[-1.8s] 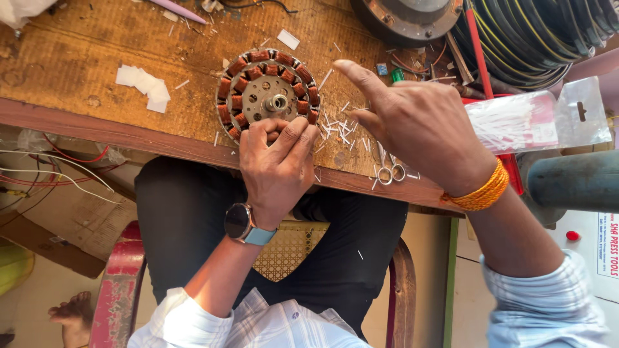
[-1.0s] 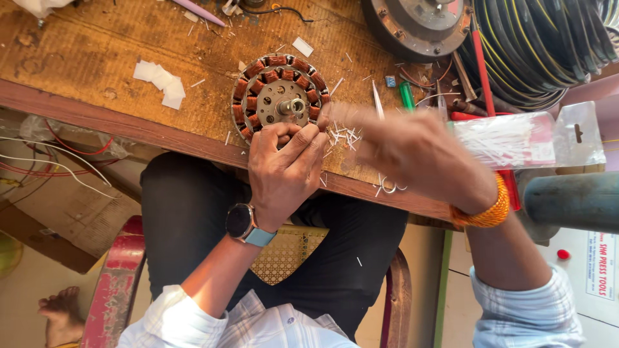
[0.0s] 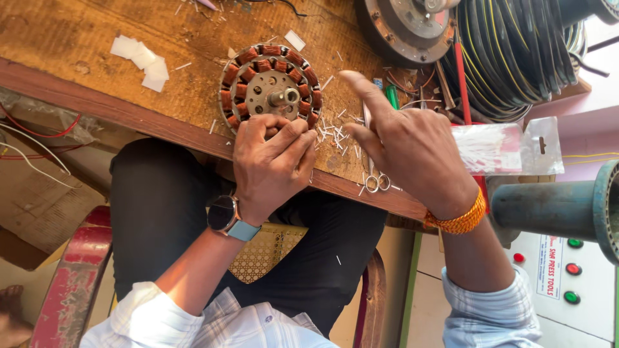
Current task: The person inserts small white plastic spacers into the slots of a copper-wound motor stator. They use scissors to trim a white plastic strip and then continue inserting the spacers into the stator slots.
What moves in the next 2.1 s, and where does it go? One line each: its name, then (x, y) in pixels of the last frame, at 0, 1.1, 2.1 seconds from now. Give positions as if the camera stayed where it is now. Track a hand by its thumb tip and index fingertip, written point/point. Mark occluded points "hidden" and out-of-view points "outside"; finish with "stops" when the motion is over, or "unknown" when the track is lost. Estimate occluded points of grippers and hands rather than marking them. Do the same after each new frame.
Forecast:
right hand: (352, 164)/(366, 160) (371, 169)/(369, 150) (357, 143)/(357, 146)

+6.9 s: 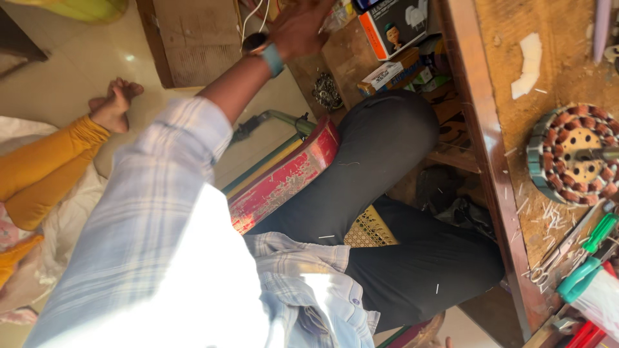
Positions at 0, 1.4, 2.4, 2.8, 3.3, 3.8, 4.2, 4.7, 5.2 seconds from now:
copper-wound motor stator: (578, 155) (522, 137) (547, 166) (546, 168) (549, 171) (555, 173) (564, 177) (577, 188) (577, 188)
left hand: (334, 37)/(345, 5) (583, 159)/(600, 132) (560, 174)/outside (570, 167)/outside (599, 142)/(604, 141) (551, 163)/(584, 155) (542, 164)/(588, 156) (609, 181)/outside outside
right hand: (477, 313)/(470, 314) (422, 302)/(415, 295) (584, 185)/(608, 171) (570, 192)/(585, 177) (565, 205)/(577, 193) (555, 202)/(563, 190) (554, 204)/(558, 191) (587, 206)/(589, 189) (576, 254)/(560, 237)

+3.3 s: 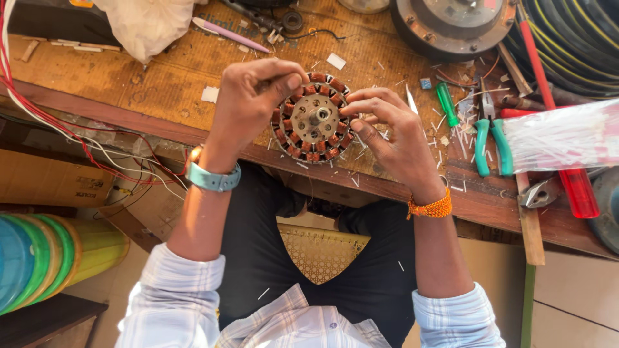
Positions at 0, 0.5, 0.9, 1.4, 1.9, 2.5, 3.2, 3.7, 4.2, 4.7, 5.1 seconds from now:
left hand: (301, 81)/(307, 76) (305, 115)/(307, 94) (301, 120)/(310, 91) (344, 87)/(352, 77) (372, 110)/(370, 101) (335, 163)/(352, 145) (336, 153)/(341, 144) (341, 161)/(346, 131) (345, 158)/(343, 134) (342, 157)/(341, 142) (343, 157)/(341, 145)
right hand: (350, 124)/(344, 111) (354, 125)/(347, 114) (357, 126)/(351, 116) (364, 109)/(359, 97) (397, 144)/(383, 142) (379, 154)/(374, 159) (365, 163)/(367, 160) (377, 159)/(375, 158) (363, 163)/(359, 167) stops

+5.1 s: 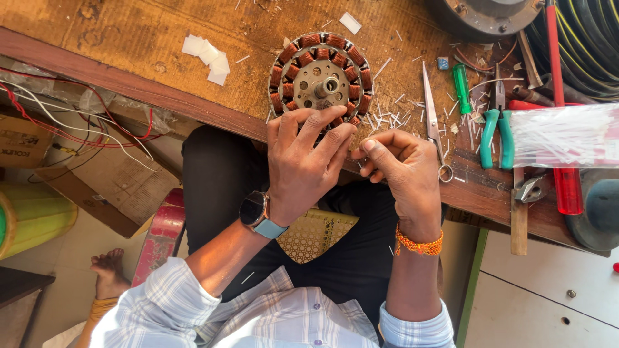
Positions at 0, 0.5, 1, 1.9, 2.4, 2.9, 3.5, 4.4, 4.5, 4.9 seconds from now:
right hand: (369, 142)/(363, 145) (369, 145)/(363, 146) (385, 144)/(372, 145) (375, 158)/(379, 123) (366, 168)/(370, 151) (361, 180)/(354, 157) (379, 155)/(378, 110) (368, 163)/(378, 130) (366, 166)/(378, 142) (375, 147)/(384, 117)

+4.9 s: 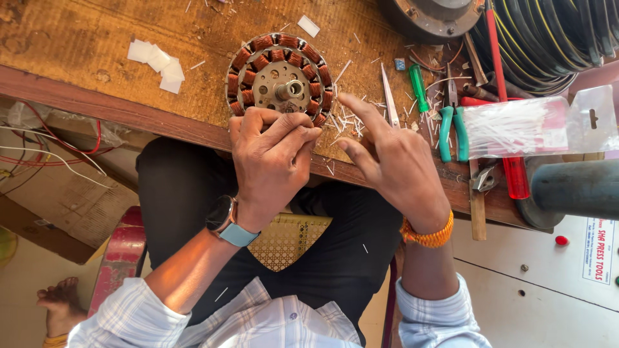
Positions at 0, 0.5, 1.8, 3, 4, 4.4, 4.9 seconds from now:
left hand: (314, 139)/(316, 131) (315, 137)/(316, 131) (321, 135)/(320, 122) (278, 105)/(258, 75) (298, 120)/(291, 114) (298, 119)/(294, 119) (243, 102)/(242, 105)
right hand: (341, 148)/(348, 119) (342, 146)/(347, 100) (472, 175)/(460, 177) (315, 243)/(308, 243) (307, 248)/(298, 247) (308, 252)/(299, 252) (327, 244)/(320, 242)

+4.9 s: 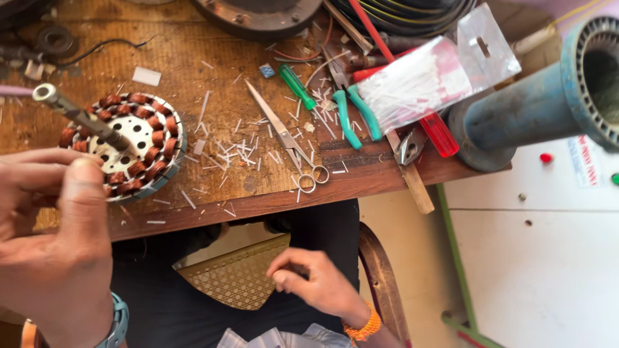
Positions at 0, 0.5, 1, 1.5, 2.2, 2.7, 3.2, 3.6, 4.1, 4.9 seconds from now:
long thin white plastic strip: (324, 64) (319, 64) (397, 4) (280, 80) (235, 108) (234, 106) (213, 90) (215, 95) (232, 92) (236, 105)
left hand: (82, 190)/(86, 192) (63, 194)/(79, 198) (264, 180)/(242, 161) (222, 98)/(240, 64) (226, 106)/(244, 86) (215, 105)/(250, 91) (203, 89)/(229, 74) (187, 91)/(197, 77) (190, 96)/(204, 87) (205, 104)/(214, 93)
right hand: (278, 272)/(275, 270) (312, 82)/(297, 61) outside (317, 74)/(308, 64) (243, 110)/(247, 105) (236, 105)/(246, 98) (219, 107)/(220, 94) (218, 106)/(225, 83) (238, 98)/(251, 69) (232, 109)/(240, 89)

